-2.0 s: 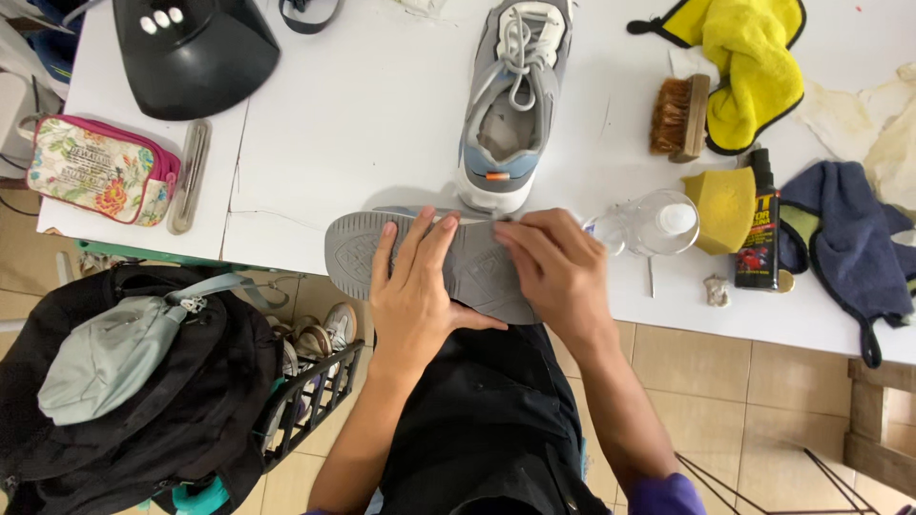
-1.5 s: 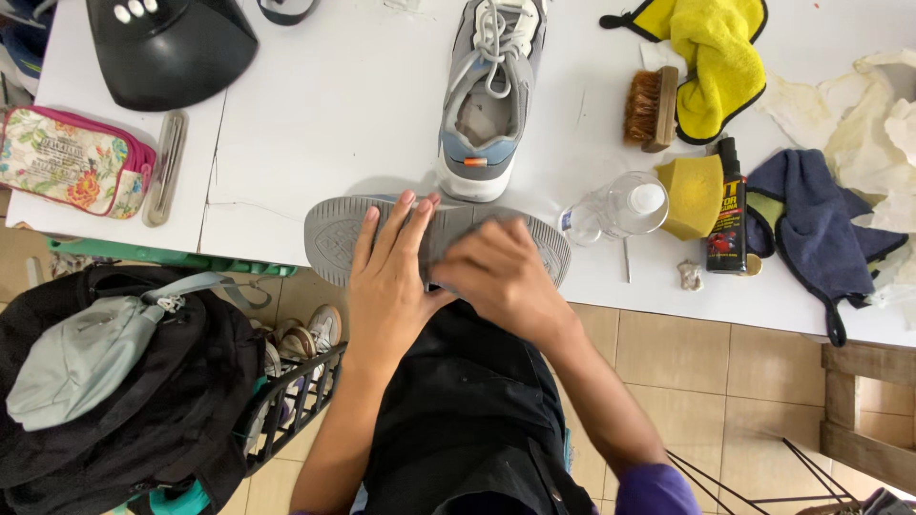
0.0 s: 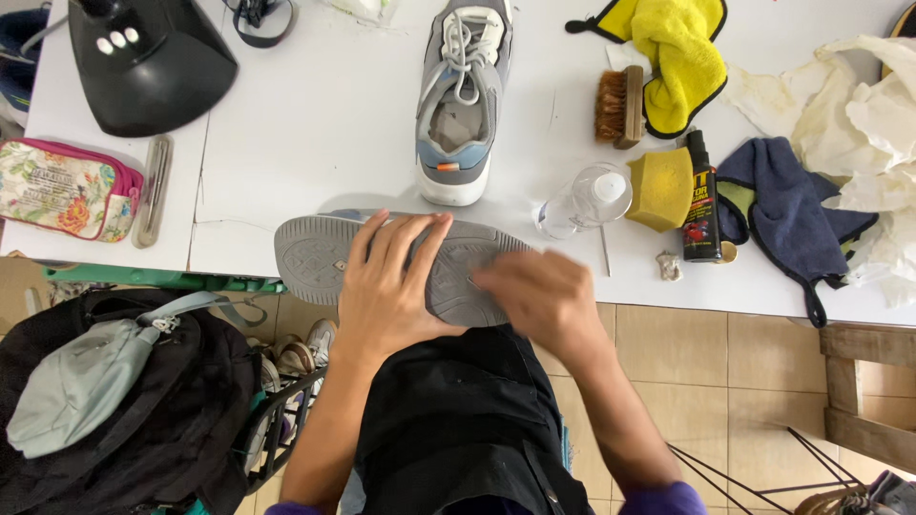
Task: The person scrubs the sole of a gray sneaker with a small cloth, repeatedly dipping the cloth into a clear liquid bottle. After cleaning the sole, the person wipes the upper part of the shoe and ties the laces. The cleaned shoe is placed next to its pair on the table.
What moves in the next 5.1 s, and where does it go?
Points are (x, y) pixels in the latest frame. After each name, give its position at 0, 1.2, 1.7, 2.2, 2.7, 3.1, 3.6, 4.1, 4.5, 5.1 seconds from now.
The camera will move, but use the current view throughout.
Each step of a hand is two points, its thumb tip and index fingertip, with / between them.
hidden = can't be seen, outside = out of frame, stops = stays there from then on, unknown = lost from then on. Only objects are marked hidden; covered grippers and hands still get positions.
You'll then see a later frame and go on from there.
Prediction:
gray sneaker: (415, 266) (425, 285) (426, 282) (405, 232) (216, 285) (215, 318) (239, 309) (287, 324) (294, 326) (375, 313)
small dirty cloth wad: hidden (525, 354) (521, 342) (472, 251) hidden hidden hidden hidden (321, 396) (383, 416)
left hand: (493, 320)/(450, 217) (486, 335)/(419, 230) (501, 332)/(431, 244) (423, 303)/(328, 261) (178, 295)/(212, 175) (106, 401)/(188, 251) (187, 366)/(204, 262) (250, 416)/(208, 263) (273, 429)/(221, 301) (411, 473)/(372, 344)
right hand: (488, 274)/(473, 281) (533, 363)/(528, 368) (525, 339)/(524, 348) (486, 259)/(484, 257) (325, 322)/(318, 318) (335, 254)/(315, 275) (243, 390)/(250, 399) (366, 269)/(374, 257) (319, 402)/(320, 410) (418, 396)/(412, 398)

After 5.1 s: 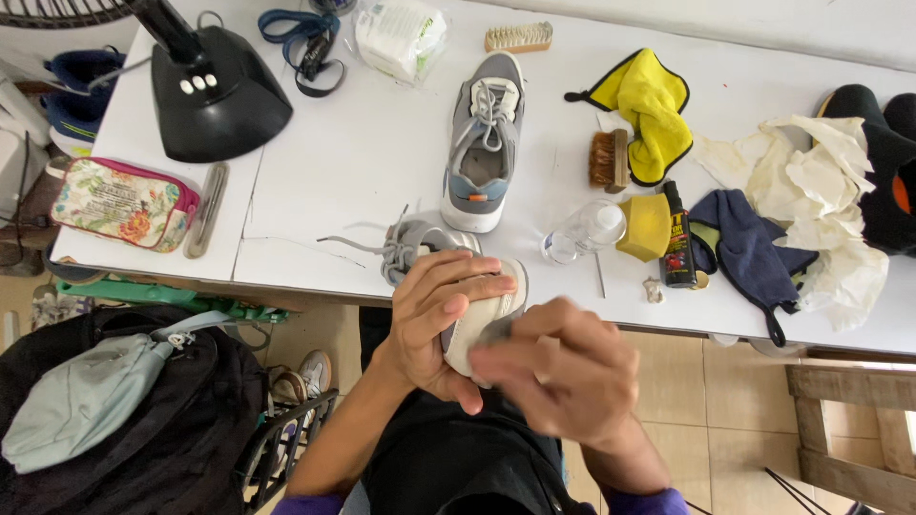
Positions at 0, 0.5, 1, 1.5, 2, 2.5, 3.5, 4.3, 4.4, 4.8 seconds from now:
gray sneaker: (455, 286) (471, 297) (481, 284) (476, 292) (481, 308) (435, 247) (409, 235) (406, 223) stops
small dirty cloth wad: (456, 369) (493, 384) (506, 368) (551, 329) (580, 305) (521, 269) hidden hidden hidden hidden
left hand: (474, 419)/(462, 302) (524, 426)/(498, 313) (532, 383)/(529, 300) (524, 389)/(527, 322) (549, 445)/(582, 411) (481, 345)/(528, 333) (395, 214)/(395, 177) (365, 191)/(346, 167) (345, 193)/(331, 173) (355, 208)/(363, 166)
right hand: (481, 354)/(478, 356) (491, 395)/(494, 384) (522, 375)/(517, 363) (515, 364)/(517, 362) (585, 310)/(581, 315) (524, 283)/(519, 269) (433, 221)/(427, 203) (412, 214)/(411, 199) (410, 216)/(423, 196) (434, 214)/(432, 201)

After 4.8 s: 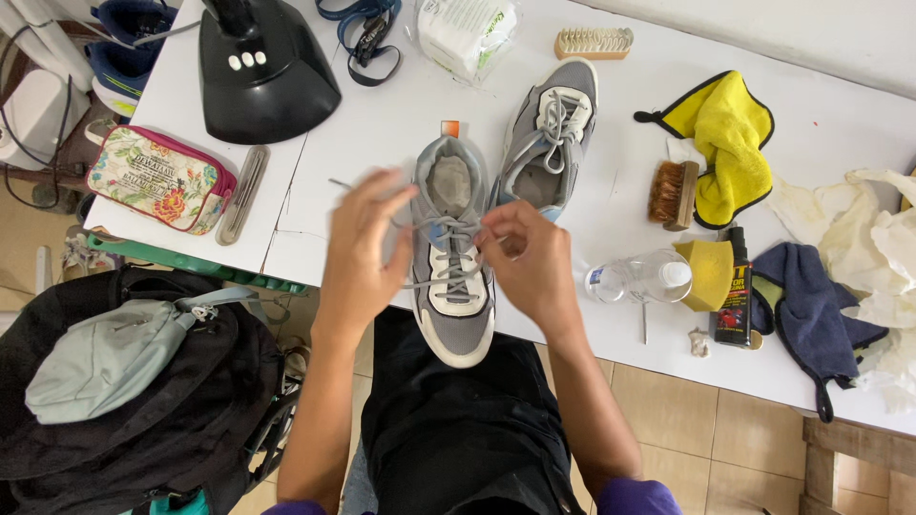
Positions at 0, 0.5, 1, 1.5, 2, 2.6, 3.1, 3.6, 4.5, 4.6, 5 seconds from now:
gray sneaker: (452, 252) (452, 254) (454, 259) (452, 256) (453, 256) (454, 252) (453, 238) (465, 150) (455, 168) stops
gray sneaker: (548, 145) (548, 145) (548, 145) (548, 145) (548, 145) (548, 145) (548, 145) (548, 145) (565, 121) (562, 119) (563, 130)
left hand: (401, 227)/(417, 187) (399, 241)/(395, 241) (465, 215)/(471, 220) (453, 209)/(472, 214) (449, 221)/(450, 213) (409, 194)/(401, 197) (427, 223)/(386, 187) (466, 166)/(452, 113) (585, 108)/(586, 91) (575, 101)/(566, 89) (542, 101)/(530, 100)
right hand: (482, 239)/(482, 225) (502, 209)/(501, 241) (437, 253)/(440, 189) (476, 196)/(462, 187) (456, 235)/(460, 212) (483, 226)/(484, 240) (477, 278)/(504, 261) (510, 219)/(520, 196) (578, 152)/(576, 153) (577, 157)/(573, 166) (590, 174)/(589, 187)

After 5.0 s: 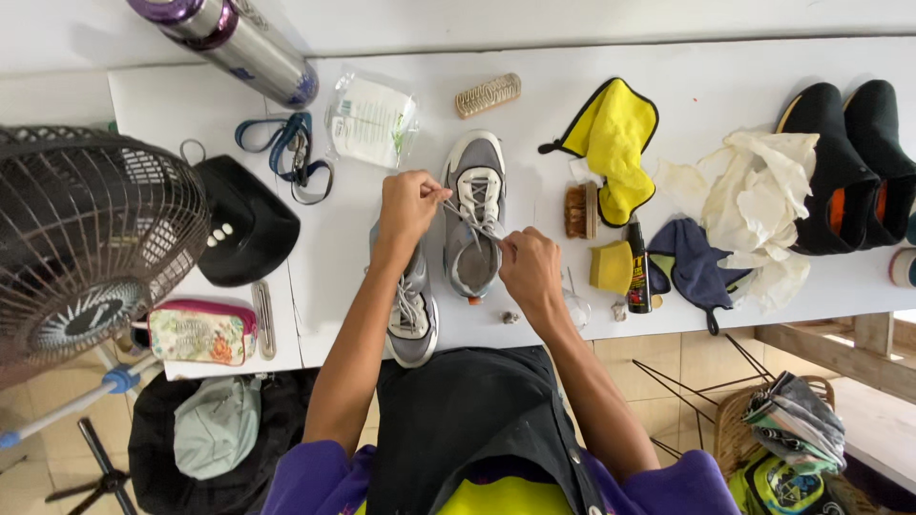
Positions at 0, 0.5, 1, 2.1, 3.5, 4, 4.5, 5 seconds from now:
gray sneaker: (409, 293) (409, 293) (400, 284) (399, 279) (438, 157) stops
gray sneaker: (474, 215) (473, 214) (472, 205) (458, 270) (497, 144) (501, 153) (502, 146) (499, 160)
light wooden brush with pale bristles: (487, 94) (487, 94) (487, 94) (487, 94) (487, 94) (487, 94) (512, 30) (531, 67)
left hand: (452, 192)/(443, 193) (443, 223)/(420, 219) (424, 268)/(406, 256) (412, 281)/(364, 249) (468, 201)/(407, 155) (495, 135)/(463, 105) (528, 125)/(498, 102) (523, 134)/(475, 136)
right hand: (502, 244)/(504, 249) (465, 265)/(478, 255) (497, 272)/(486, 265) (443, 291)/(487, 239) (480, 210)/(522, 166) (535, 95)/(508, 59) (530, 100)/(509, 53) (515, 102)/(531, 85)

